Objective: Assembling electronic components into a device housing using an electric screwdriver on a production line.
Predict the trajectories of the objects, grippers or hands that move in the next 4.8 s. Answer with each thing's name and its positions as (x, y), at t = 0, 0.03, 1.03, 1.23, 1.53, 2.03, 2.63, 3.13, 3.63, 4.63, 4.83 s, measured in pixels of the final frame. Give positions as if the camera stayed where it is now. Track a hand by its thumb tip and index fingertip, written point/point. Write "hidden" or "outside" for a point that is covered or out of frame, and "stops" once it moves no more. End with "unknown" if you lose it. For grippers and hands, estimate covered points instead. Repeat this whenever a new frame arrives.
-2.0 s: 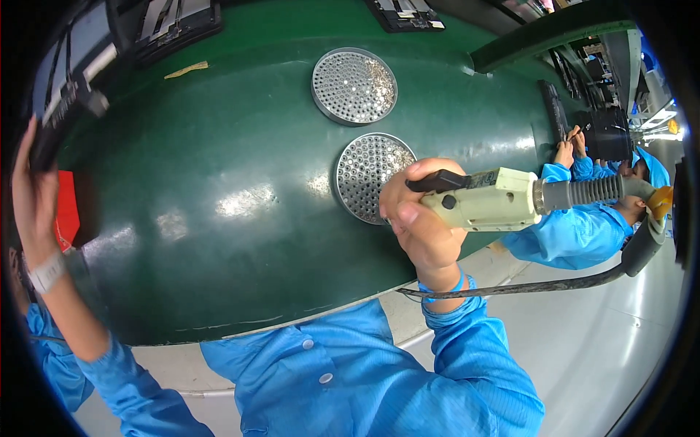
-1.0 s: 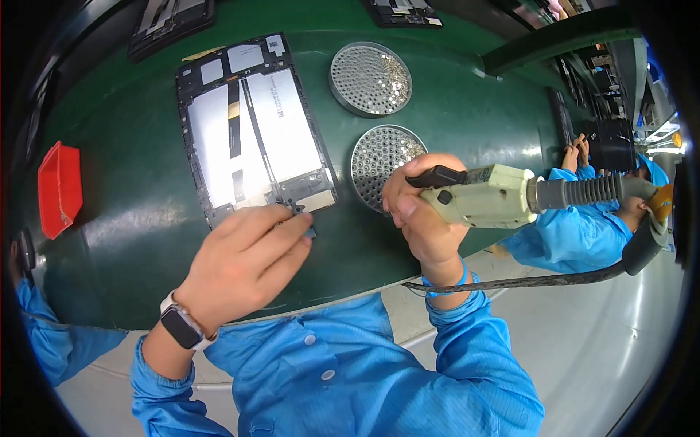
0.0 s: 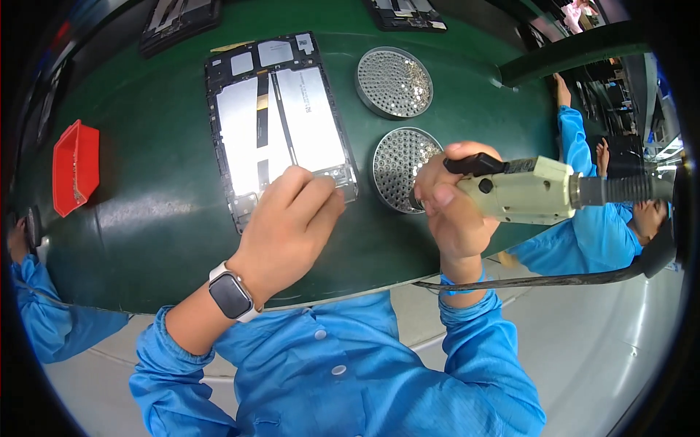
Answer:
pale green electric screwdriver: (523, 191) (524, 188) (485, 159) (532, 175) (499, 188) (485, 194) (459, 164) (438, 184) (511, 162) (514, 166) (530, 172)
black tablet housing with silver panel: (278, 129) (276, 129) (277, 128) (293, 124) (303, 117) (293, 120) (250, 131) (239, 135) (264, 134) (289, 128) (273, 125)
left hand: (333, 217)/(339, 201) (333, 216)/(337, 200) (330, 217)/(336, 198) (330, 212)/(333, 198) (329, 212)/(333, 198) (325, 215)/(330, 198) (307, 220)/(303, 204) (308, 221)/(306, 206) (310, 220)/(316, 197) (293, 229)/(276, 192) (266, 216)/(225, 184)
right hand: (439, 187)/(450, 141) (438, 186)/(448, 138) (377, 170)/(387, 126) (432, 173)/(447, 129) (414, 187)/(424, 151) (398, 195)/(409, 163) (347, 183)/(351, 130) (320, 198)/(321, 150) (393, 168)/(406, 111) (382, 169)/(396, 121) (411, 160)/(428, 103)

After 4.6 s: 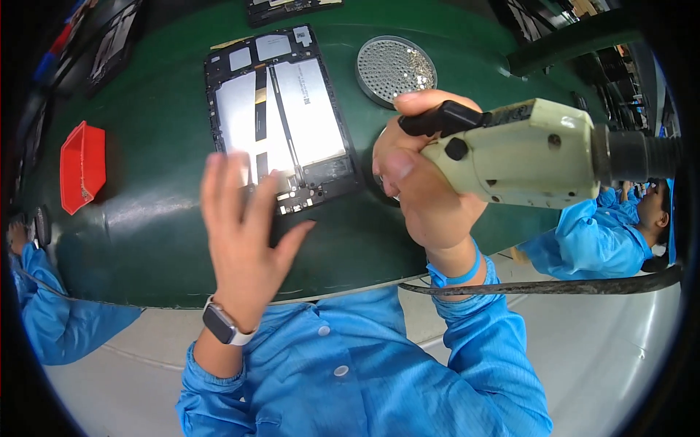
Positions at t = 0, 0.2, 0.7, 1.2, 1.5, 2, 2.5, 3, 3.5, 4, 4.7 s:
pale green electric screwdriver: (523, 153) (541, 159) (562, 158) (523, 163) (492, 157) (486, 157) (521, 157) (515, 157) (517, 164) (526, 129) (435, 77)
black tablet housing with silver panel: (279, 118) (264, 117) (218, 97) (150, 25) (79, 87) stops
black tablet housing with silver panel: (289, 8) (289, 8) (289, 8) (289, 8) (289, 8) outside outside (248, 100) (258, 102) stops
left hand: (294, 223)/(274, 185) (267, 211)/(224, 179) (144, 186)/(142, 142) (114, 69)/(113, 65) (200, 37)/(183, 18) (222, 18)/outside (213, 28)/(203, 27) (278, 169)/(268, 147) (315, 183)/(315, 168) (312, 176)/(316, 156) (303, 185)/(311, 156)
right hand: (379, 158)/(392, 106) (409, 148)/(426, 85) (466, 151)/(481, 108) (435, 163)/(444, 116) (392, 166)/(403, 124) (387, 167)/(396, 130) (437, 157)/(451, 111) (425, 160)/(440, 115) (429, 164)/(442, 116) (406, 139)/(412, 77) (343, 106)/(341, 63)

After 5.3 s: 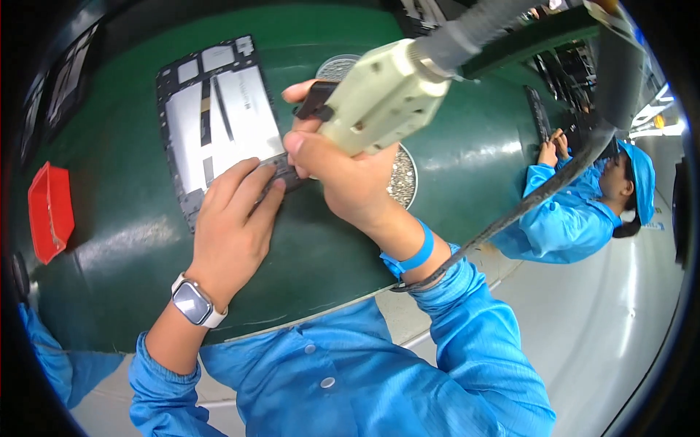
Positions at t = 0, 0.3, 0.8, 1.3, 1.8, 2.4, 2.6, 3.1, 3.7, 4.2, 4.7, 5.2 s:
pale green electric screwdriver: (381, 98) (523, 127) (480, 99) (476, 99) (408, 111) (372, 152) (372, 137) (499, 138) (497, 146) (494, 152) (491, 148) (484, 139)
left hand: (269, 207)/(278, 182) (268, 207)/(278, 186) (267, 208)/(277, 188) (268, 208)/(275, 185) (270, 212)/(261, 188) (262, 211)/(259, 196) (263, 201)/(261, 188) (258, 215)/(266, 194) (257, 215)/(259, 197) (256, 217)/(258, 199) (263, 214)/(265, 196) (247, 197)/(248, 188)
right hand: (302, 129)/(313, 81) (449, 111)/(447, 81) (419, 98)/(422, 77) (418, 100)/(422, 77) (294, 148)/(287, 96) (268, 178)/(259, 140) (271, 172)/(269, 130) (405, 139)/(406, 85) (385, 149)/(394, 97) (388, 153)/(398, 104) (388, 150)/(402, 103) (385, 149)/(395, 100)

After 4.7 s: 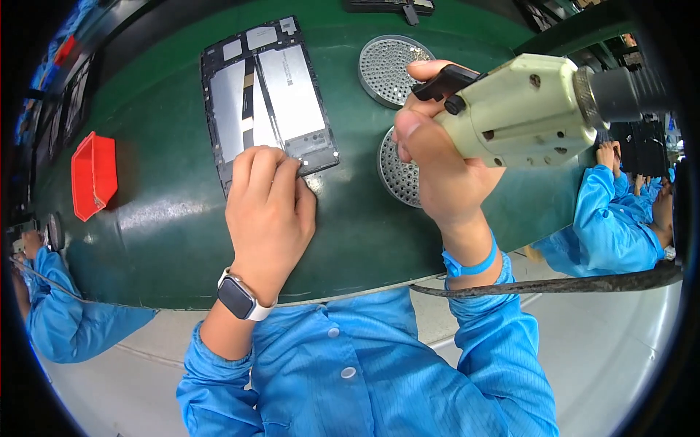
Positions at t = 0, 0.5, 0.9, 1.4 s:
left hand: (296, 181)/(298, 163) (282, 164)/(283, 155) stops

